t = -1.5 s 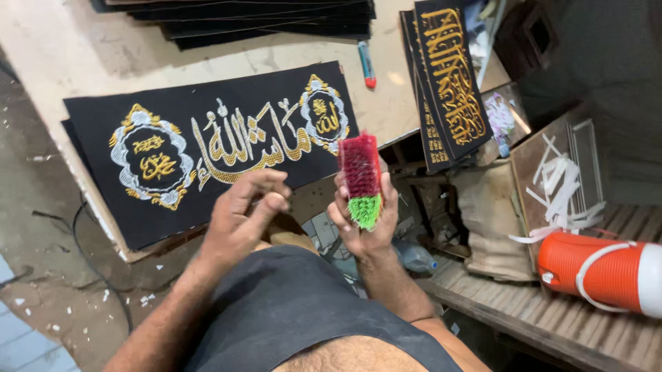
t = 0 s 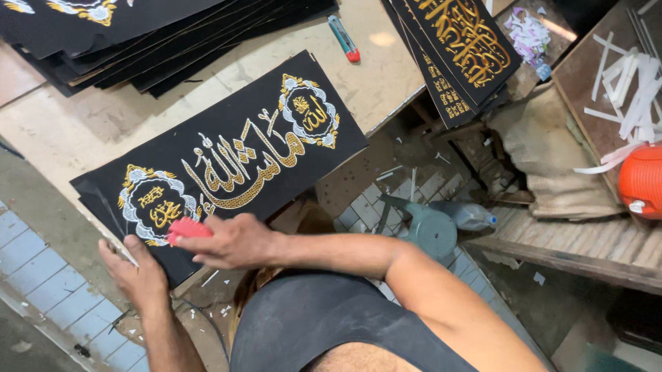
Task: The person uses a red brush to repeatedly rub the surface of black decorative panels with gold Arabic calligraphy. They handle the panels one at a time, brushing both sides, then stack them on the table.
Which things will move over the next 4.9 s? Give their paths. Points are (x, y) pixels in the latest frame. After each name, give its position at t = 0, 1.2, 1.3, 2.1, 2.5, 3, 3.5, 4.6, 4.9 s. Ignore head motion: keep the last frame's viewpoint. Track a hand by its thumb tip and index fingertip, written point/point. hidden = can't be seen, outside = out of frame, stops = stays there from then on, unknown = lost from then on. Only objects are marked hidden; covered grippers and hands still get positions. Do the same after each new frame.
red scrub brush: (189, 231) (359, 35) (356, 25) (221, 155) (165, 106) (63, 177) (96, 157) (392, 261) (403, 243)
left hand: (133, 240)/(103, 243) (121, 226)/(103, 216) (123, 221)/(104, 210) (125, 247)/(112, 239) (126, 266)/(118, 252) (124, 285)/(122, 254) (126, 262)/(123, 256) (135, 221)/(116, 221) (118, 240)/(101, 245)
right hand: (200, 260)/(180, 242) (345, 51)/(351, 31) (341, 45)/(344, 32) (250, 172)/(222, 168) (174, 132)/(151, 122) (96, 186)/(72, 185) (117, 174)/(84, 163) (386, 252)/(392, 248) (398, 231)/(402, 225)

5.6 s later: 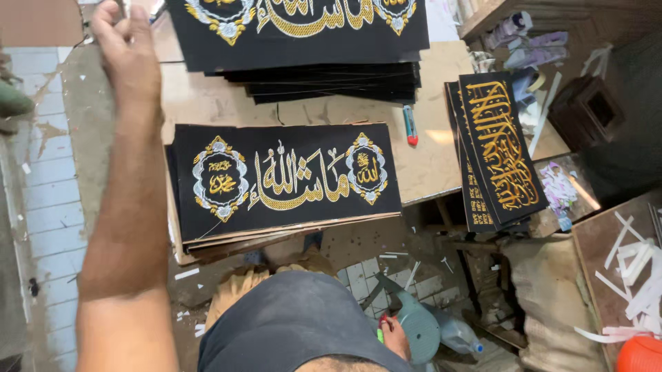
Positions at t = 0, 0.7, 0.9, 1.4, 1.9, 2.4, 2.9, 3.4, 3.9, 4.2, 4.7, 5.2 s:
red scrub brush: (384, 328) (423, 258) (386, 195) (319, 196) (306, 186) (263, 172) (251, 209) (369, 181) (445, 193) (233, 152) (421, 129) (222, 229)
black calligraphy panel: (307, 16) hidden hidden hidden hidden hidden hidden hidden hidden hidden (275, 33) (275, 33)
left hand: (137, 8)/(122, 3) (85, 249)/(67, 259) (147, 238)/(136, 236) (210, 214)/(204, 215) (195, 217)/(197, 220) (162, 297)/(158, 293) (198, 207)/(179, 192) (192, 213)/(179, 196) (192, 216)/(180, 202) (185, 215)/(176, 200) (181, 217)/(176, 203) (175, 248)/(168, 247)
right hand: (380, 310)/(384, 306) (415, 252)/(426, 246) (381, 203)/(390, 189) (312, 209)/(316, 187) (302, 200)/(304, 179) (262, 187)/(258, 167) (257, 222)/(241, 206) (362, 192)/(367, 177) (435, 190)/(444, 183) (229, 176)/(225, 153) (409, 131)/(417, 122) (244, 236)/(223, 234)

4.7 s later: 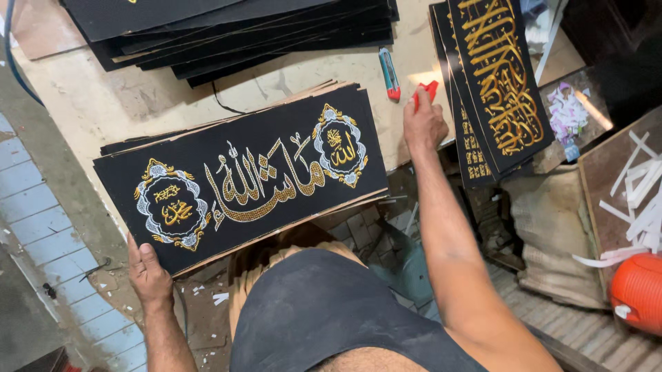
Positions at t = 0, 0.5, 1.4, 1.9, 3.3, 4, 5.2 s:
red scrub brush: (425, 95) (197, 250) (131, 248) (392, 98) (460, 216) (185, 185) (421, 122)
black calligraphy panel: (250, 178) (250, 178) (250, 178) (250, 178) outside outside outside
left hand: (146, 243)/(137, 223) (149, 271)/(141, 271) (170, 279)/(164, 274) (159, 294)/(154, 293) (28, 87)/outside (153, 199)/(133, 184) (164, 190)/(145, 174)
right hand: (411, 99)/(420, 86) (224, 253)/(198, 257) (168, 258)/(133, 259) (382, 110)/(388, 91) (453, 220)/(466, 206) (190, 213)/(169, 192) (403, 136)/(412, 119)

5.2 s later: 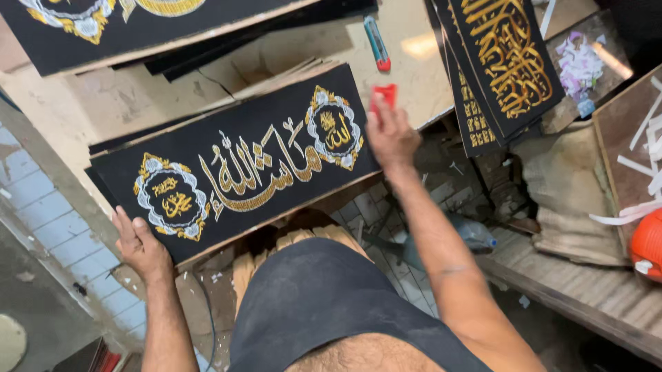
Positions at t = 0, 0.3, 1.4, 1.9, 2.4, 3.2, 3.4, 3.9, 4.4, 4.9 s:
red scrub brush: (384, 100) (256, 185) (185, 270) (76, 136) (288, 111) (471, 137) (486, 152) (472, 173) (410, 178) (116, 227)
black calligraphy panel: (248, 167) (248, 167) (248, 167) (248, 167) (248, 167) (268, 186) (272, 186) outside (218, 4) (218, 4)
left hand: (141, 223)/(121, 211) (141, 222)/(120, 210) (179, 265)/(168, 260) (182, 282)/(177, 279) (174, 279)/(169, 275) (164, 273)/(154, 272) (161, 270)/(170, 262) outside (161, 233)/(134, 223) (166, 237)/(149, 221)
right hand: (368, 119)/(373, 99) (259, 207)/(249, 187) (204, 290)/(169, 283) (89, 156)/(67, 144) (290, 125)/(283, 107) (461, 145)/(471, 129) (475, 157)/(487, 141) (463, 177)/(477, 161) (404, 184)/(413, 166) (125, 254)/(99, 231)

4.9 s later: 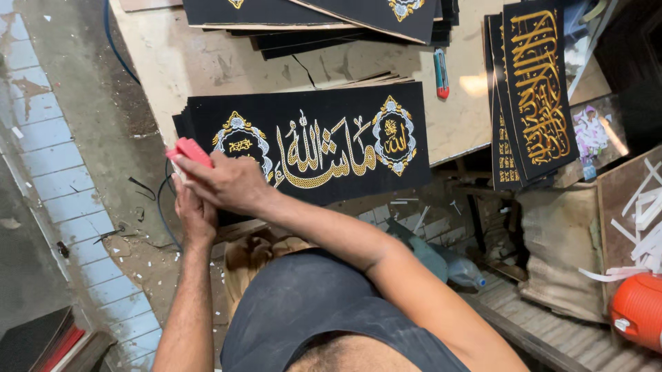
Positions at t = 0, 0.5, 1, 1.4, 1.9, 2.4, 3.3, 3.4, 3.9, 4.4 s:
red scrub brush: (190, 155) (456, 102) (315, 167) (450, 146) (477, 170) (361, 113) (274, 94) (251, 110) (208, 85) (255, 248)
left hand: (210, 185)/(196, 167) (205, 186)/(194, 166) (211, 180)/(201, 159) (215, 178)/(204, 158) (220, 183)/(207, 163) (226, 186)/(207, 169) (222, 239)/(214, 234) (224, 239)/(217, 234) (227, 241)/(221, 236) (229, 232)/(223, 226)
right hand: (188, 184)/(177, 153) (440, 100)/(452, 93) (312, 190)/(315, 169) (440, 153)/(451, 141) (462, 170)/(474, 160) (355, 132)/(358, 111) (276, 117)/(259, 102) (259, 125)/(239, 110) (216, 100)/(197, 87) (286, 260)/(270, 259)

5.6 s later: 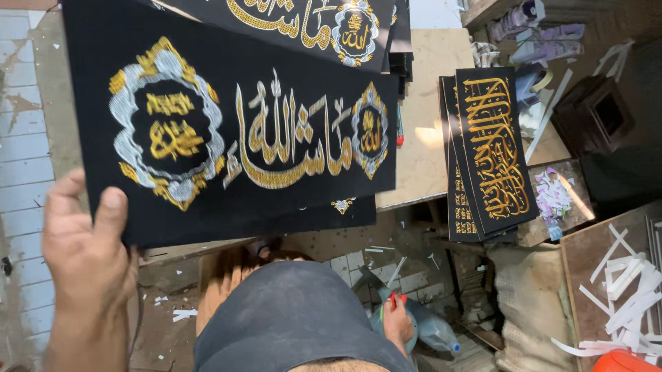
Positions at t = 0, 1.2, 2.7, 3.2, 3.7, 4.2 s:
red scrub brush: (396, 302) (179, 192) (396, 129) (179, 148) (367, 114) (398, 157)
left hand: (115, 192)/(92, 173) (147, 177)/(136, 157) (151, 172)/(140, 156) (151, 168)/(140, 150) (153, 167)/(142, 150) (157, 167)/(146, 149)
right hand: (386, 297)/(396, 291) (177, 218)/(168, 192) (385, 132)/(391, 126) (178, 171)/(170, 147) (356, 127)/(365, 112) (386, 160)/(396, 150)

